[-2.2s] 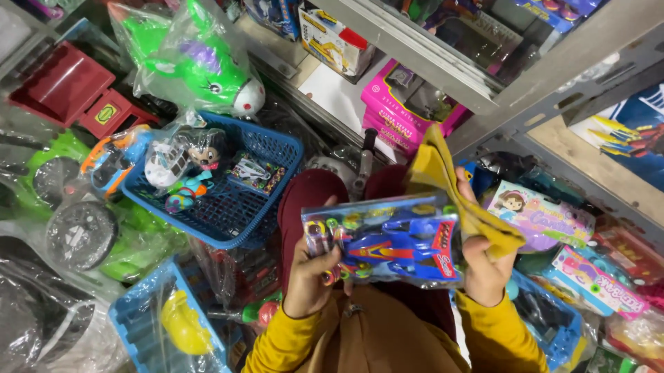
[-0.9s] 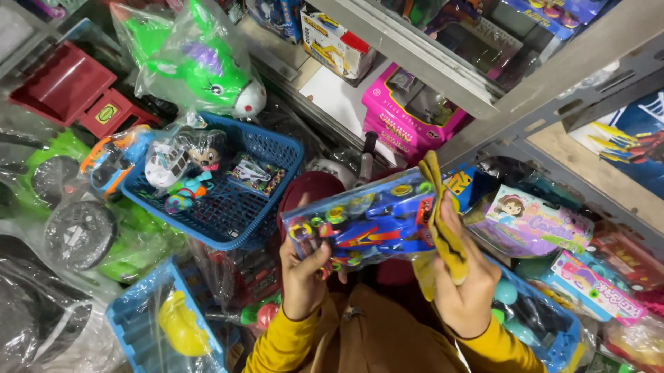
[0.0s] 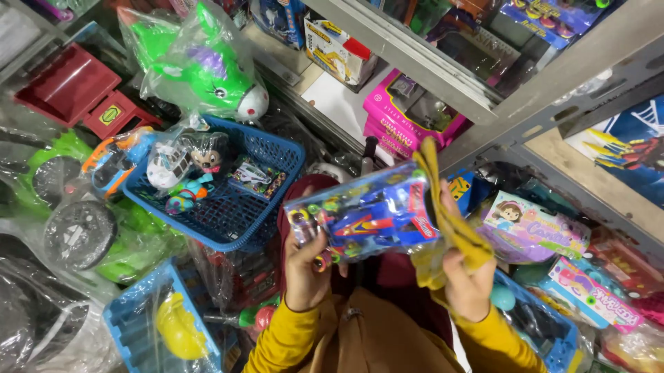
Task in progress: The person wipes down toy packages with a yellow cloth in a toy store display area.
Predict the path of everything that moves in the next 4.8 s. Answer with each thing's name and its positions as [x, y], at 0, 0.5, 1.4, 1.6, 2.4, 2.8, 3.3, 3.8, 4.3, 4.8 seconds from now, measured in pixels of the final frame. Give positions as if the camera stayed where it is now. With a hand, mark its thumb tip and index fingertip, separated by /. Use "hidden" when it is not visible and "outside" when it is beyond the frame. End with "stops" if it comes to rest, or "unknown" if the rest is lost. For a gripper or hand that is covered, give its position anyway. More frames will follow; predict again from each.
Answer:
blue toy racing car package: [363, 219] [381, 225] [371, 236] [371, 236] [371, 243] [379, 240] [382, 241] [394, 228] [382, 236] [402, 235]
yellow plaid cloth: [448, 223] [465, 214] [443, 207] [444, 217] [447, 219] [471, 208] [464, 219] [399, 265] [477, 207] [466, 220]
left hand: [328, 236]/[316, 193] [329, 242]/[298, 199] [347, 256]/[356, 208] [344, 256]/[358, 211] [350, 258]/[370, 217] [348, 259]/[372, 218] [344, 262]/[370, 223] [343, 256]/[366, 228] [346, 255]/[368, 226] [355, 246]/[371, 212]
right hand: [453, 250]/[448, 197] [484, 224]/[466, 184] [405, 260]/[398, 234] [412, 263]/[408, 233] [396, 276]/[386, 251] [412, 263]/[406, 239] [405, 288]/[397, 254] [378, 307]/[360, 282] [432, 265]/[425, 231] [476, 240]/[469, 192]

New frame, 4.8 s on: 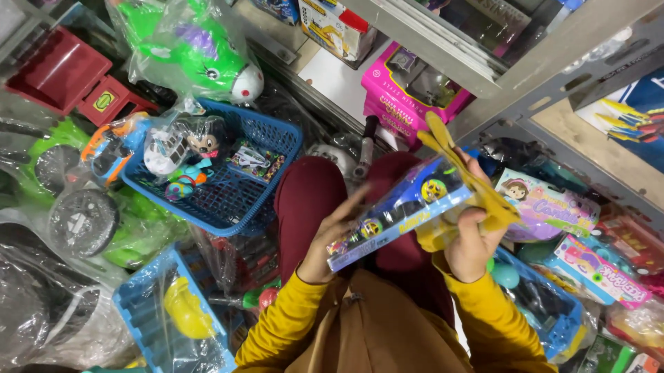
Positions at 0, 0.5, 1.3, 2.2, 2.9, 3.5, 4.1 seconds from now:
blue toy racing car package: [400, 212] [382, 208] [381, 205] [373, 209] [372, 206] [374, 216] [372, 192]
yellow plaid cloth: [467, 195] [392, 219] [386, 228] [418, 195] [377, 227] [398, 190] [361, 242]
left hand: [353, 225]/[369, 190] [344, 206]/[374, 198] [344, 190]/[377, 187] [327, 195]/[359, 193] [337, 198]/[369, 192] [345, 200]/[372, 184] [329, 187]/[363, 178]
right hand: [476, 215]/[471, 165] [368, 259]/[366, 230] [384, 262]/[347, 234] [397, 248]/[369, 221] [373, 267]/[333, 245] [367, 248]/[329, 216] [372, 284]/[328, 263]

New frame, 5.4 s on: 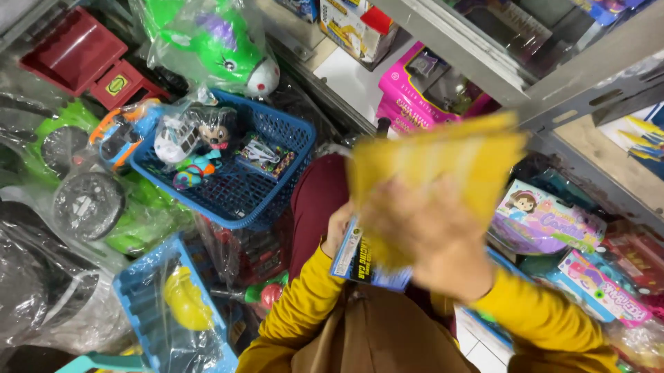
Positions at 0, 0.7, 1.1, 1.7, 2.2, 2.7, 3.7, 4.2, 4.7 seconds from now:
blue toy racing car package: [384, 218] [377, 195] [377, 197] [383, 218] [381, 207] [389, 205] [385, 224] [353, 201] [384, 199]
yellow plaid cloth: [431, 181] [381, 256] [387, 240] [447, 161] [405, 218] [384, 247] [467, 129] [455, 156] [442, 181]
left hand: [358, 200]/[387, 193] [331, 184]/[375, 184] [331, 184]/[373, 186] [348, 199]/[372, 199] [342, 197]/[368, 198] [346, 199]/[377, 196] [347, 197]/[390, 193] [329, 199]/[353, 167] [359, 197]/[364, 164]
right hand: [392, 246]/[363, 213] [392, 309]/[351, 271] [397, 275]/[363, 248] [407, 226]/[371, 193] [385, 269]/[347, 243] [383, 278]/[348, 255] [458, 176]/[449, 144] [482, 169]/[475, 137] [422, 208]/[434, 188]

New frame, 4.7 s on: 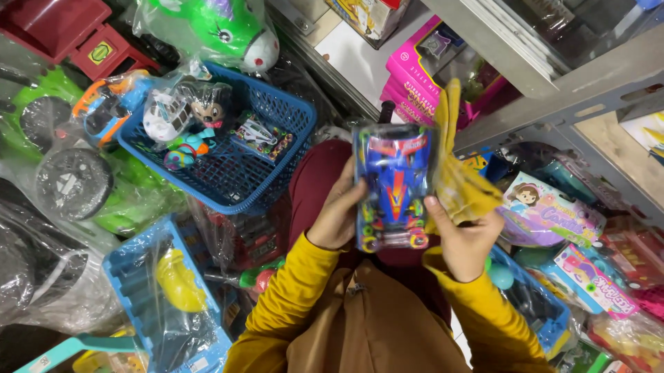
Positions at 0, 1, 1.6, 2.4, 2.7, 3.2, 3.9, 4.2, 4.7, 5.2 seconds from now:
blue toy racing car package: [393, 188] [394, 211] [388, 207] [395, 190] [396, 190] [397, 194] [386, 194] [376, 179] [397, 180] [398, 197]
yellow plaid cloth: [458, 171] [449, 163] [429, 181] [423, 201] [421, 197] [404, 214] [429, 194] [425, 208] [418, 219] [434, 181]
left hand: [368, 185]/[373, 149] [379, 197]/[407, 191] [345, 174]/[396, 168] [347, 147]/[408, 159] [349, 147]/[396, 147] [365, 175]/[400, 164] [332, 156]/[387, 164] [322, 147]/[370, 142] [345, 153]/[392, 156] [358, 179]/[398, 160]
right hand: [433, 198]/[448, 178] [398, 226]/[382, 182] [392, 241]/[369, 206] [408, 278]/[374, 236] [408, 255]/[366, 221] [396, 282]/[361, 243] [403, 260]/[374, 224] [407, 265]/[398, 245] [403, 271]/[368, 233] [401, 244]/[372, 201]

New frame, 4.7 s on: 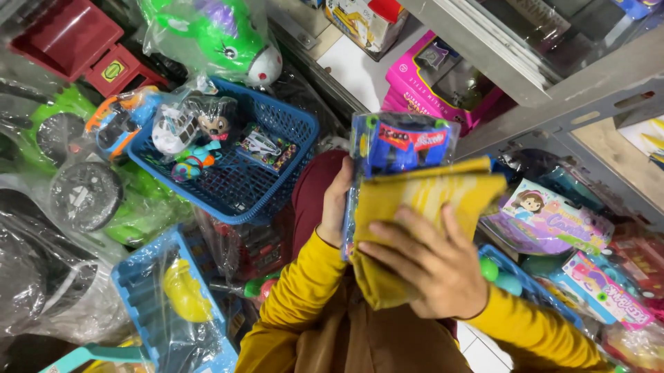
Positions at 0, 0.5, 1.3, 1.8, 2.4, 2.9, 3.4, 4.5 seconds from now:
blue toy racing car package: [397, 186] [399, 203] [385, 200] [380, 176] [378, 172] [382, 183] [393, 207] [381, 192]
yellow plaid cloth: [418, 224] [433, 187] [456, 145] [416, 204] [417, 214] [427, 186] [465, 149] [435, 174]
left hand: [346, 161]/[392, 163] [359, 185]/[398, 167] [345, 162]/[392, 163] [323, 149]/[368, 140] [332, 155]/[375, 145] [341, 159]/[383, 159] [365, 189]/[390, 193] [334, 160]/[380, 161]
right hand: [404, 276]/[369, 238] [402, 249]/[372, 207] [412, 213]/[398, 178] [401, 248]/[389, 218] [403, 252]/[369, 220] [406, 225]/[371, 199] [418, 214]/[395, 163] [412, 244]/[375, 215]

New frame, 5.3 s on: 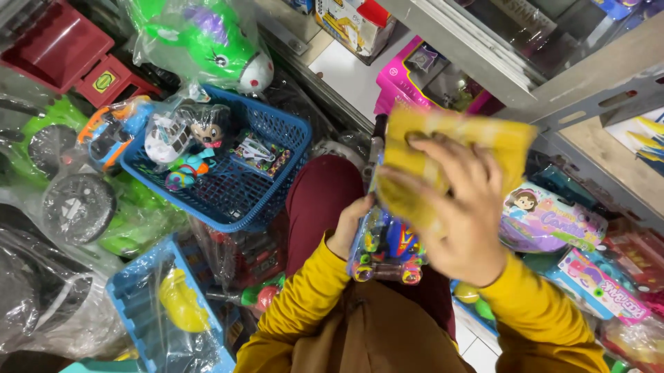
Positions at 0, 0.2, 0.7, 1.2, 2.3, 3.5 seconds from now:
blue toy racing car package: [392, 216] [381, 211] [391, 194] [380, 203] [384, 204] outside
yellow plaid cloth: [451, 166] [447, 168] [403, 216] [440, 166] [428, 181] [558, 155]
left hand: [372, 193]/[404, 192] [349, 180]/[403, 187] [342, 169]/[389, 164] [338, 172]/[381, 172] [347, 177]/[385, 175] outside
right hand: [402, 219]/[380, 177] [423, 200]/[413, 157] [384, 261]/[356, 227] [408, 238]/[380, 201] [408, 243]/[365, 214] [588, 184]/[616, 164]

